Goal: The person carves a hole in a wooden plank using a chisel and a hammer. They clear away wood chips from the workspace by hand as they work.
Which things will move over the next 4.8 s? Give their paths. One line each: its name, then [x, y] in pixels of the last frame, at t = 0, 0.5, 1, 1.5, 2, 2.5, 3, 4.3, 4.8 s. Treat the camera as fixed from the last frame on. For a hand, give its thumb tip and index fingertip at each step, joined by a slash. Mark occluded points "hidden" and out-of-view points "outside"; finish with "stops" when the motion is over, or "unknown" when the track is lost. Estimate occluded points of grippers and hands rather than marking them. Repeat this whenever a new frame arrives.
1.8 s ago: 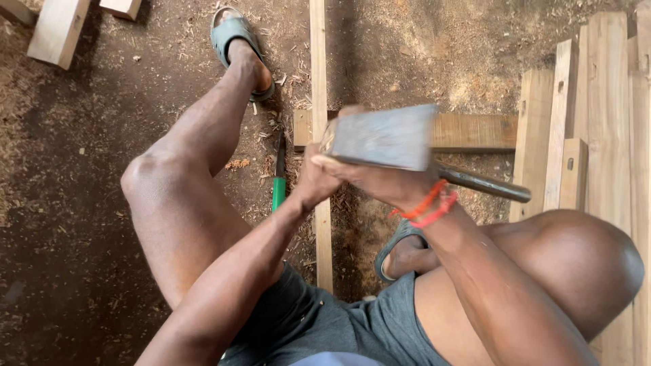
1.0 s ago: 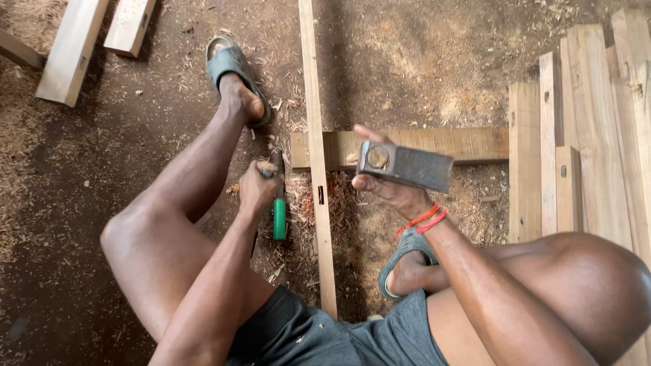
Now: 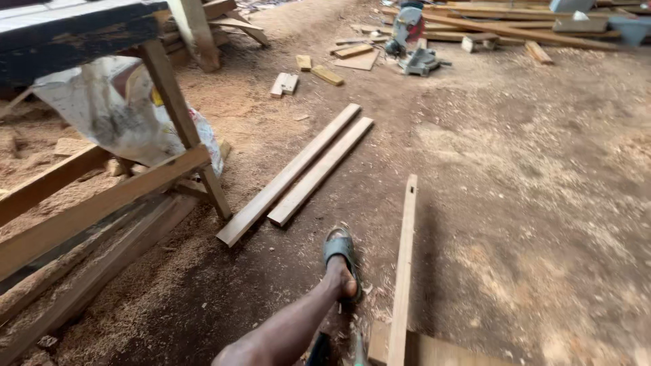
steel adze-style hammer with wooden handle: [418, 357] [413, 351] [434, 362] [432, 362] [431, 357] [425, 332] [391, 315] [389, 311] [384, 313]
narrow chisel with bright green handle: hidden hidden [349, 281] [351, 284] [356, 292] [359, 308] hidden [356, 297] [355, 296]
left hand: [299, 239]/[286, 232] [398, 266]/[385, 258] [348, 280]/[344, 274] [370, 294]/[360, 289] [374, 312]/[365, 306] [377, 338]/[376, 317] [378, 328]/[380, 311] [382, 327]/[381, 302] [384, 332]/[384, 306]
right hand: [329, 331]/[326, 307] [372, 348]/[378, 327] [395, 352]/[402, 331] [393, 353]/[399, 332] [392, 348]/[398, 327] [366, 338]/[375, 310] [355, 326]/[369, 306] [357, 320]/[371, 294] [357, 326]/[370, 307]

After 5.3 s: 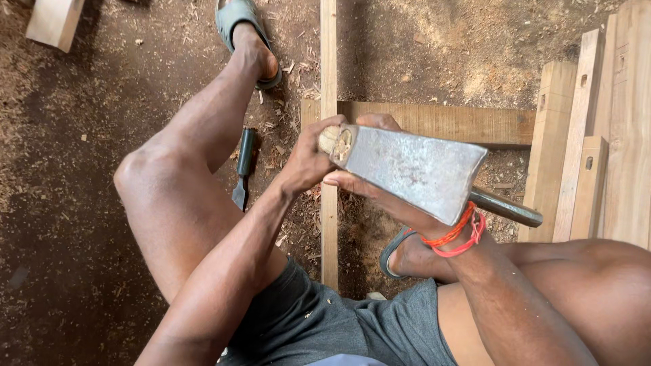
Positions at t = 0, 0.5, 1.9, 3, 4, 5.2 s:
steel adze-style hammer with wooden handle: [409, 170] [365, 159] [425, 157] [383, 144] [406, 151] [486, 139]
narrow chisel with bright green handle: [329, 141] hidden [323, 119] [317, 145] [340, 143] [310, 137]
left hand: [358, 155]/[355, 139] [361, 162]/[350, 122] [345, 134]/[346, 124] [342, 147]/[347, 135] [356, 161]/[355, 129] [344, 115]/[327, 116]
right hand: [331, 183]/[347, 145] [327, 178]/[340, 144] [366, 176]/[391, 135] [340, 163]/[349, 136] [328, 160]/[343, 134] [406, 158]/[431, 117]

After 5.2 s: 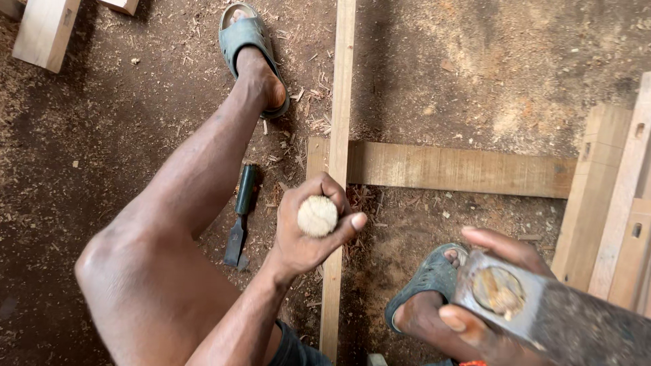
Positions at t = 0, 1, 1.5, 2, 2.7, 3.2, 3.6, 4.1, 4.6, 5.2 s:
steel adze-style hammer with wooden handle: [565, 319] [453, 328] [462, 270] [470, 248] [475, 241] [471, 234] [449, 234] [468, 250] [466, 348] [418, 323]
narrow chisel with bright green handle: [317, 217] [357, 274] [351, 275] [263, 219] [282, 265] stops
wide chisel with dark green handle: [242, 213] [242, 213] [242, 213] [242, 213] [247, 199] [274, 195] [287, 230] [312, 262] [346, 252] hidden
left hand: [362, 219]/[339, 216] [382, 284]/[385, 262] [381, 278]/[367, 267] [296, 187]/[280, 191] [254, 204]/[236, 196] [291, 188]/[287, 179] [304, 196]/[285, 183] [356, 228]/[332, 226] [371, 253]/[371, 225] [385, 253]/[391, 213]
right hand: [443, 311]/[479, 242] [350, 309]/[355, 261] [396, 276]/[403, 230] [416, 246]/[420, 214] [423, 240]/[425, 211] [421, 234]/[419, 207] [387, 233]/[395, 222] [405, 247]/[405, 214] [341, 350]/[366, 265] [326, 328]/[341, 290]

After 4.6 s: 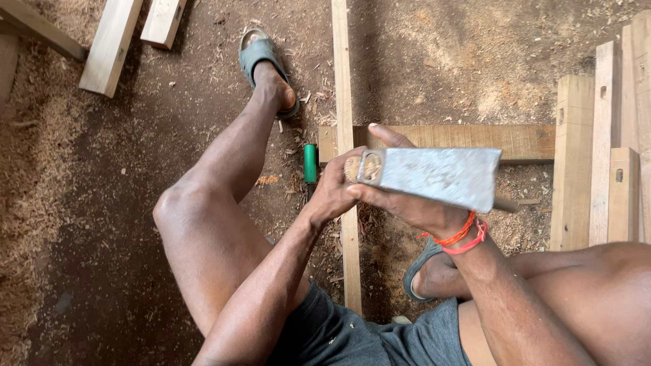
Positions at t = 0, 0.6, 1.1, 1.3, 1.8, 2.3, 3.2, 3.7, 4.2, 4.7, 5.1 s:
steel adze-style hammer with wooden handle: [430, 176] [403, 181] [421, 179] [403, 190] [411, 182] [401, 167] [394, 166] [391, 199] [465, 196] [442, 189] [396, 192]
wide chisel with dark green handle: [353, 169] hidden hidden hidden hidden hidden hidden hidden [340, 139] [319, 147] hidden
left hand: [373, 180]/[370, 161] [382, 173]/[383, 147] [386, 178]/[384, 148] [382, 177]/[381, 150] [382, 181]/[383, 153] [377, 166]/[378, 143] [369, 173]/[359, 149] [370, 178]/[374, 167] [354, 154]/[357, 126] [357, 158]/[347, 149] [366, 168]/[368, 161]
right hand: [353, 193]/[363, 141] [343, 198]/[350, 173] [352, 197]/[357, 178] [342, 200]/[344, 178] [355, 196]/[361, 173] [343, 189]/[351, 164] [349, 187]/[351, 169] [344, 204]/[353, 169] [377, 185]/[402, 141] [380, 189]/[401, 140] [363, 194]/[375, 146]

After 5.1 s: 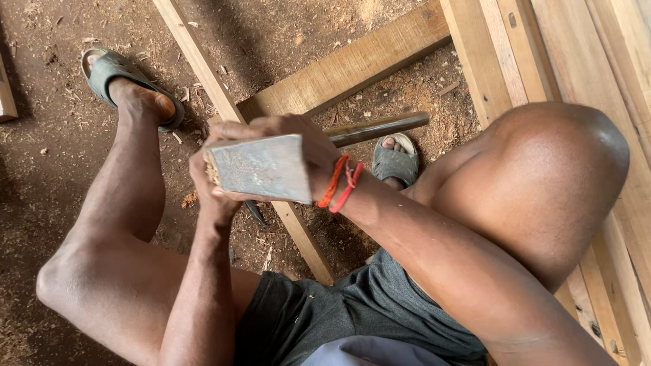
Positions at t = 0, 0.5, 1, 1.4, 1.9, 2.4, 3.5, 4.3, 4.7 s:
steel adze-style hammer with wooden handle: [259, 169] [269, 185] [254, 176] [273, 162] [310, 114] [316, 113] [311, 121] [315, 145] [307, 139]
narrow chisel with bright green handle: [254, 212] [254, 212] [254, 212] [254, 212] [254, 212] [254, 212] [187, 144] [89, 167] [92, 186]
wide chisel with dark green handle: hidden hidden hidden [230, 164] [165, 159] [195, 164] [183, 199] stops
left hand: [239, 152]/[243, 142] [233, 166]/[252, 164] [229, 177]/[245, 164] [249, 163]/[244, 161] [188, 140]/[174, 141] [204, 175]/[183, 163] [218, 181]/[229, 182] [216, 140]/[189, 126] [219, 142]/[201, 143]
right hand: [222, 188]/[209, 132] [244, 200]/[251, 176] [238, 191]/[225, 144] [242, 185]/[230, 147] [251, 143]/[252, 65] [278, 130]/[279, 113] [269, 145]/[268, 124] [267, 171]/[271, 143] [257, 168]/[266, 143]

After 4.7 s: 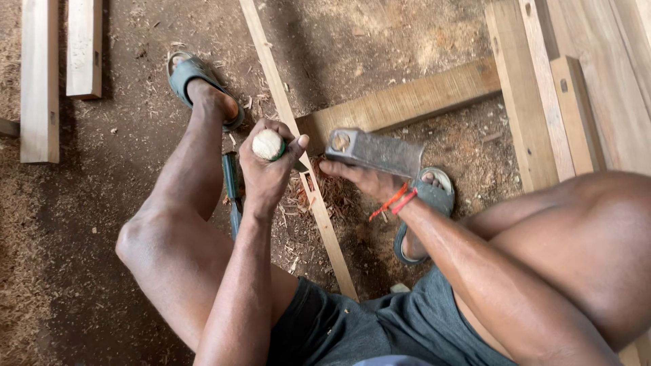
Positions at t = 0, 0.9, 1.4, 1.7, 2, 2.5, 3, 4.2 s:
steel adze-style hammer with wooden handle: [374, 154] [377, 148] [333, 157] [337, 159] [328, 162] [329, 152] [340, 166] [325, 156]
narrow chisel with bright green handle: [275, 149] [305, 142] hidden hidden hidden hidden hidden hidden
left hand: [305, 141]/[290, 139] [310, 146]/[298, 134] [320, 164]/[311, 148] [309, 180]/[316, 148] [322, 156]/[309, 150] [318, 154]/[308, 134] [320, 173]/[317, 148] [306, 159]/[302, 149]
right hand: [327, 171]/[334, 151] [302, 186]/[310, 122] [300, 187]/[307, 114] [299, 186]/[310, 122] [298, 190]/[307, 137] [299, 184]/[306, 134] [303, 189]/[317, 144] [296, 183]/[318, 153]

